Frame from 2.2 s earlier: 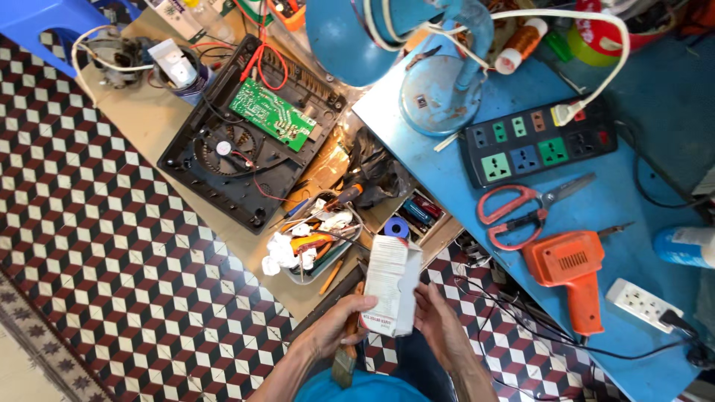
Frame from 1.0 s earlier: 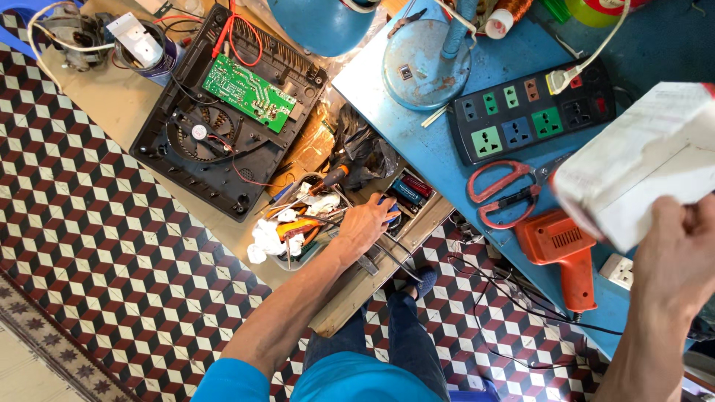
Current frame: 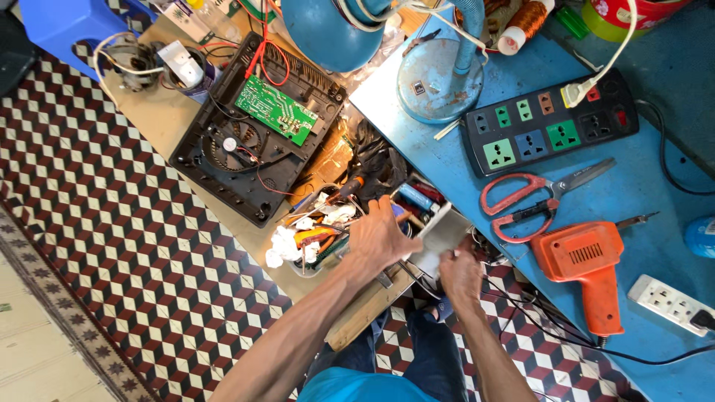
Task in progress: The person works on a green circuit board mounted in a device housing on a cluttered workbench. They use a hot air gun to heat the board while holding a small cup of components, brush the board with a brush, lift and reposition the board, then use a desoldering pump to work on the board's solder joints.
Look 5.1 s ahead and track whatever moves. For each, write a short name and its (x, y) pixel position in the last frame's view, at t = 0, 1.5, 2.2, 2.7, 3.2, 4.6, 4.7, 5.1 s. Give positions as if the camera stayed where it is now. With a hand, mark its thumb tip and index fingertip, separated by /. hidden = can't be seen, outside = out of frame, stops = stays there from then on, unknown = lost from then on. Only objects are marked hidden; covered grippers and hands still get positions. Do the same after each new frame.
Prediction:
orange-handled paintbrush: hidden (364, 358) (389, 232) (374, 209) hidden (233, 296) (234, 288) (256, 277)
blue solder spool: (397, 212) (397, 212) (397, 212) (397, 212) (417, 249) (370, 149) stops
small divided box with batteries: (416, 203) (398, 265) (414, 257) (418, 257) (403, 265) stops
small round cup of components: hidden hidden hidden hidden hidden (420, 241) (421, 242) (463, 199)
left hand: (424, 244)/(389, 205) (399, 291)/(388, 274) (401, 238)/(398, 230) (425, 232)/(428, 222) (354, 293)/(355, 272) (249, 253)/(270, 256) (254, 247)/(274, 249) (280, 249)/(297, 253)
right hand: (444, 240)/(461, 226) (428, 236)/(432, 228) (422, 265)/(419, 280) (409, 288)/(409, 284) (406, 249)/(428, 231) (404, 233)/(441, 235) (406, 234)/(442, 236) (436, 199)/(489, 194)

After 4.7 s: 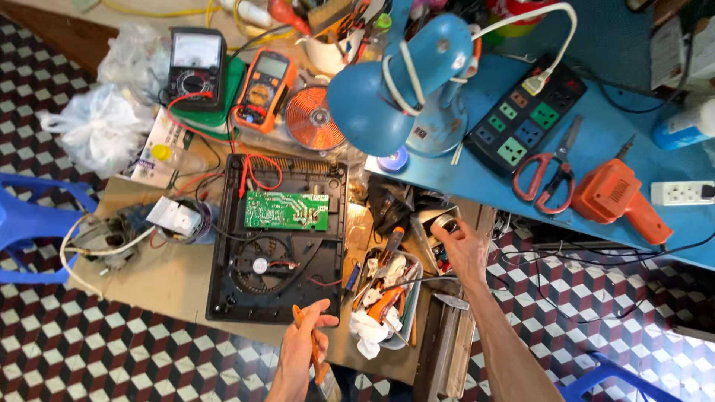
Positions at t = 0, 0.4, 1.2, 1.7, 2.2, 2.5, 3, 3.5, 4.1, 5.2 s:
orange-handled paintbrush: (315, 360) (328, 338) (384, 298) (410, 242) (408, 244) (333, 360) (297, 329) (315, 339) (358, 324) (368, 303)
small round cup of components: (445, 227) (467, 170) (463, 186) stops
orange soldering gun: (611, 193) (611, 193) (615, 192) (680, 304) (507, 308) (491, 279) (496, 286) (490, 284) (501, 292) (487, 284)
left hand: (314, 309)/(327, 305) (336, 299)/(348, 297) (427, 266)/(419, 269) (442, 233)/(425, 229) (444, 238)/(432, 234) (357, 302)/(359, 294) (277, 319)/(299, 319) (298, 321)/(317, 333) (414, 302)/(402, 269) (448, 230)/(442, 226)
right hand: (431, 226)/(454, 215) (448, 181)/(482, 158) (626, 213)/(646, 183) (628, 309)/(648, 294) (475, 318)/(473, 317) (460, 281)/(460, 284) (462, 287)/(461, 288) (458, 287)/(455, 295) (468, 296)/(466, 305) (464, 294)/(460, 298)

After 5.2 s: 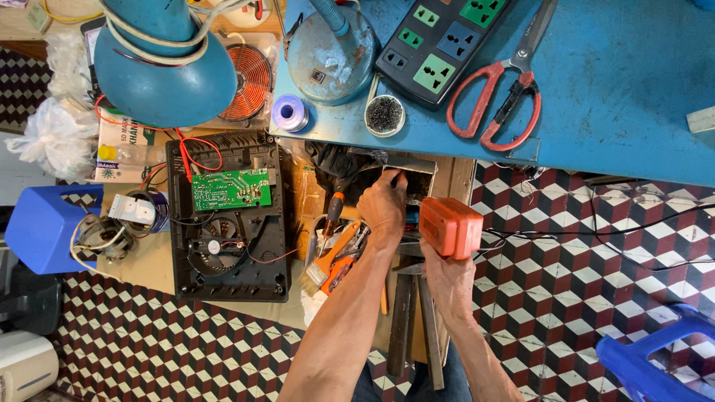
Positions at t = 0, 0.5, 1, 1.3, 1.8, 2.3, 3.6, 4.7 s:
orange soldering gun: (450, 227) (449, 226) (453, 226) (458, 225) (451, 211) (450, 220) (455, 220) (445, 210)
left hand: (404, 169)/(399, 166) (406, 169)/(401, 164) (409, 167)/(401, 165) (396, 204)/(391, 202) (369, 238)/(370, 234) (345, 248)/(346, 247) (307, 179)/(306, 183) (342, 233)/(337, 217)
right hand: (425, 241)/(427, 245) (425, 240)/(428, 240) (428, 239)/(430, 248) (430, 237)/(431, 239) (422, 228)/(425, 230) (416, 233)/(416, 234) (421, 233)/(422, 239) (413, 226)/(414, 226)

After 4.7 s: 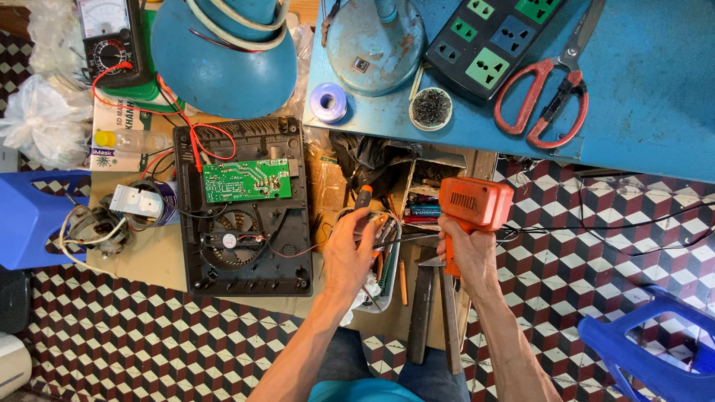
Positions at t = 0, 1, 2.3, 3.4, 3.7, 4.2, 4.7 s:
orange soldering gun: (475, 203) (473, 200) (476, 196) (532, 207) (546, 208) (523, 210) (502, 203)
left hand: (371, 226)/(364, 210) (381, 231)/(374, 218) (370, 233)/(362, 219) (378, 235)/(372, 221) (381, 224)/(374, 211) (385, 185)/(378, 167) (443, 119)/(417, 71)
right hand: (442, 219)/(441, 218) (442, 217)/(442, 216) (444, 214)/(445, 215) (494, 219)/(476, 214) (504, 224)/(489, 215) (488, 225)/(477, 220) (465, 219)/(462, 216)

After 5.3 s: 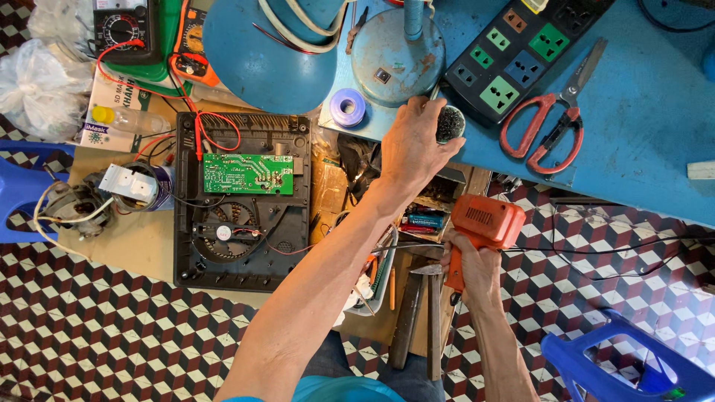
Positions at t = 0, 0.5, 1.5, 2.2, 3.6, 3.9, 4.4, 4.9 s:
small round cup of components: (448, 124) (380, 214) (378, 219) (371, 219) (345, 221) (290, 224) (273, 230) (265, 204)
orange soldering gun: (486, 221) (492, 225) (489, 229) (482, 221) (441, 292) (381, 295) (343, 296) (283, 309)
left hand: (463, 140)/(444, 97) (394, 226)/(372, 187) (389, 234)/(371, 202) (382, 234)/(364, 201) (353, 246)/(335, 199) (295, 251)/(283, 204) (278, 258)/(264, 208) (257, 232)/(266, 178)
right hand: (452, 234)/(449, 234) (457, 234)/(455, 233) (455, 236)/(452, 235) (447, 232)/(447, 232) (391, 301)/(394, 286) (335, 306)/(342, 299) (300, 314)/(307, 304) (233, 304)/(257, 282)

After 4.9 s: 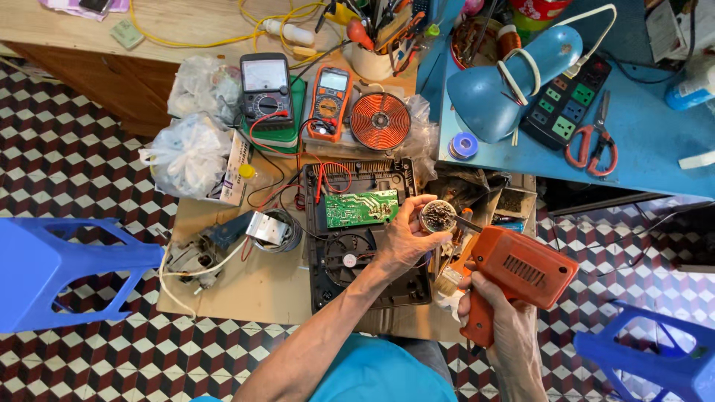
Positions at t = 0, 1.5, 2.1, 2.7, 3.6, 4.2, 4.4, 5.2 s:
small round cup of components: (438, 217) (436, 187) (435, 187) stops
orange soldering gun: (521, 268) (511, 235) (511, 239) (508, 235) (514, 241) (510, 240) (510, 241) (510, 247)
left hand: (447, 234)/(435, 198) (444, 204)/(435, 172) (444, 204)/(434, 171) (442, 203)/(433, 171) (442, 206)/(434, 173) stops
right hand: (480, 274)/(473, 263) (474, 239)/(470, 232) (472, 243)/(469, 236) (471, 241)/(467, 234) (473, 246)/(473, 238) (470, 246)/(465, 243) stops

